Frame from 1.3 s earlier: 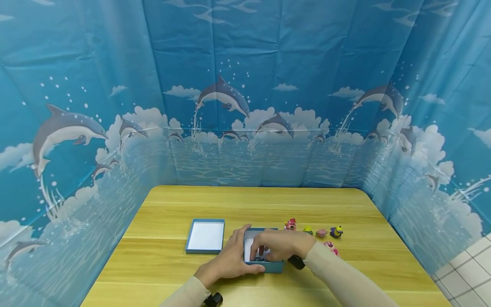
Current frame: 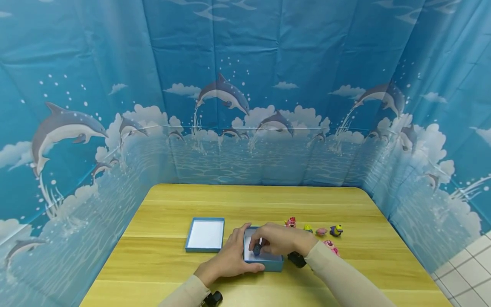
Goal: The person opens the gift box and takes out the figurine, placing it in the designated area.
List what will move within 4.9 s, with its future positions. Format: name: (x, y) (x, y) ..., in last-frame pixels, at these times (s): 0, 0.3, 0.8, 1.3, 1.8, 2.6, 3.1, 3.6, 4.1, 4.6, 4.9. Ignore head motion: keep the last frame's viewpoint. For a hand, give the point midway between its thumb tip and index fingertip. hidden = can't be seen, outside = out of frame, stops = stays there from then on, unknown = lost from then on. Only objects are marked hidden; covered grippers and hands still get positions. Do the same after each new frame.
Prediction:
small gray-blue figurine: (257, 250) (259, 248) (260, 246) (262, 245) (262, 243) (268, 237) (276, 232) (286, 229) (299, 226) (311, 225) (316, 226)
right hand: (263, 250) (265, 248) (266, 246) (267, 246) (267, 243) (271, 238) (278, 236) (288, 232) (302, 228) (313, 228) (319, 228)

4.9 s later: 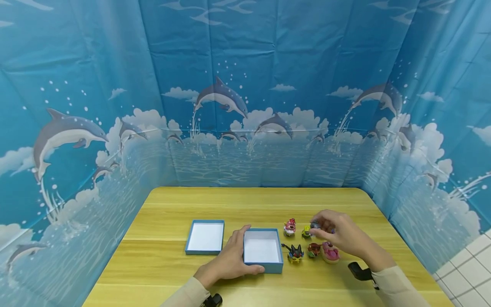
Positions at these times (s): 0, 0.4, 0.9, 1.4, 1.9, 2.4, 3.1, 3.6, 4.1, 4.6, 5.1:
small gray-blue figurine: (315, 227) (321, 228) (329, 231) (335, 234) (342, 239) (345, 243) (347, 248) stops
right hand: (318, 229) (323, 230) (332, 233) (339, 236) (344, 240) (348, 244) (349, 248) (349, 247) (349, 247) (351, 245) (350, 241)

